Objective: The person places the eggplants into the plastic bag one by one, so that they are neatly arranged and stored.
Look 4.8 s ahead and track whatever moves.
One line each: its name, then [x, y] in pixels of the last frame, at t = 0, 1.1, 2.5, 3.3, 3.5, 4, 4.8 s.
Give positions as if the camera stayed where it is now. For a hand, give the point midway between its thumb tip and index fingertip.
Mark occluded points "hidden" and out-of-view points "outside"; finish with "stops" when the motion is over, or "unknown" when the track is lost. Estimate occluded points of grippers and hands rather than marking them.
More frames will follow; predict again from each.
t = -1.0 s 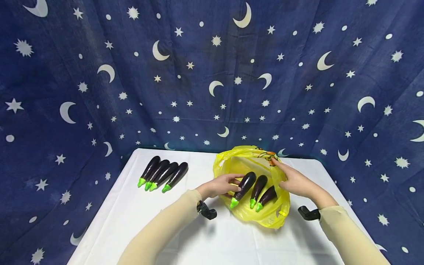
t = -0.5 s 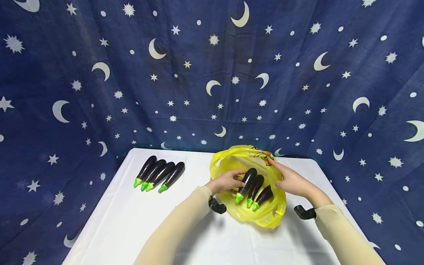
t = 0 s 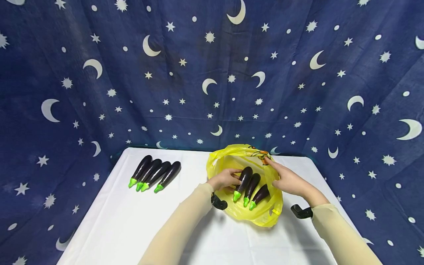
left hand: [245, 179] [246, 183] [247, 185] [246, 182] [246, 183] [240, 180] [210, 166]

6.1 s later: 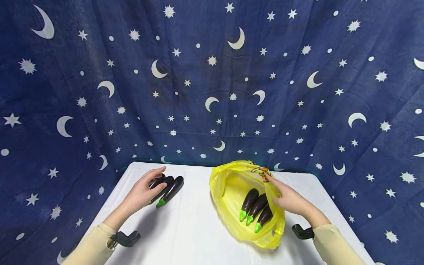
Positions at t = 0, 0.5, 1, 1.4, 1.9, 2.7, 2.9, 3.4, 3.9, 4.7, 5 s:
left hand: [166, 176] [153, 173] [143, 175] [139, 173] [140, 178] [140, 181] stops

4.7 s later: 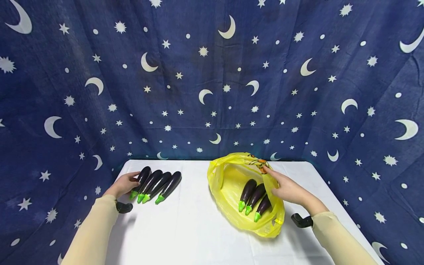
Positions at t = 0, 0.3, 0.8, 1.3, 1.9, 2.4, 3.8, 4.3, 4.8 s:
dark purple eggplant with green stem: [142, 180] [141, 180] [141, 180] [141, 180] [142, 173] [146, 172] [173, 180] [185, 187] [197, 192]
left hand: [139, 180] [139, 180] [140, 180] [138, 180] [139, 171] [143, 170] [169, 178] [182, 185] [195, 191]

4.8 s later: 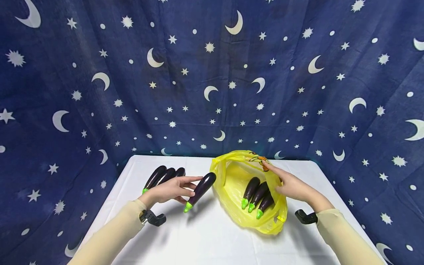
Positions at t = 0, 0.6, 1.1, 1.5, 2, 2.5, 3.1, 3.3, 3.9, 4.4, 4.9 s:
dark purple eggplant with green stem: [201, 189] [217, 188] [233, 182] [240, 182] [243, 182] [243, 186] stops
left hand: [199, 187] [216, 186] [232, 180] [241, 180] [243, 181] [243, 185] [243, 187] [242, 187] [246, 185] [244, 183] [229, 179]

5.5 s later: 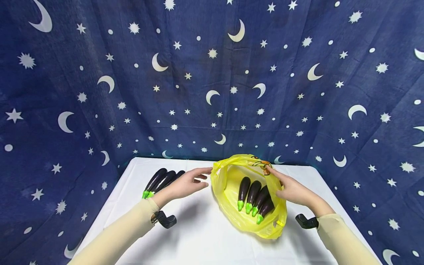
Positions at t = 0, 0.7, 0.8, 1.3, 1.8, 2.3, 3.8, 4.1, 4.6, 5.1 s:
left hand: [212, 177] [192, 173] [189, 172] [174, 169] [161, 169] [156, 172] [150, 178] [151, 179] stops

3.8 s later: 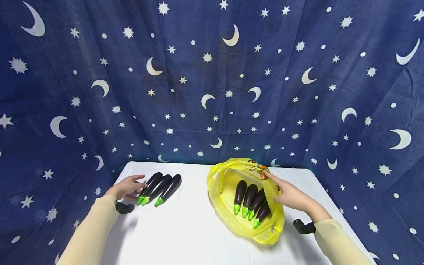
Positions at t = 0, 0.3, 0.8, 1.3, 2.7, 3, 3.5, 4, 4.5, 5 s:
dark purple eggplant with green stem: [151, 185] [151, 185] [151, 185] [152, 184] [139, 185] [141, 181] [149, 180] [157, 182] [166, 184] [184, 190]
left hand: [145, 183] [146, 183] [148, 184] [148, 185] [136, 186] [137, 183] [145, 181] [153, 183] [164, 185] [181, 190]

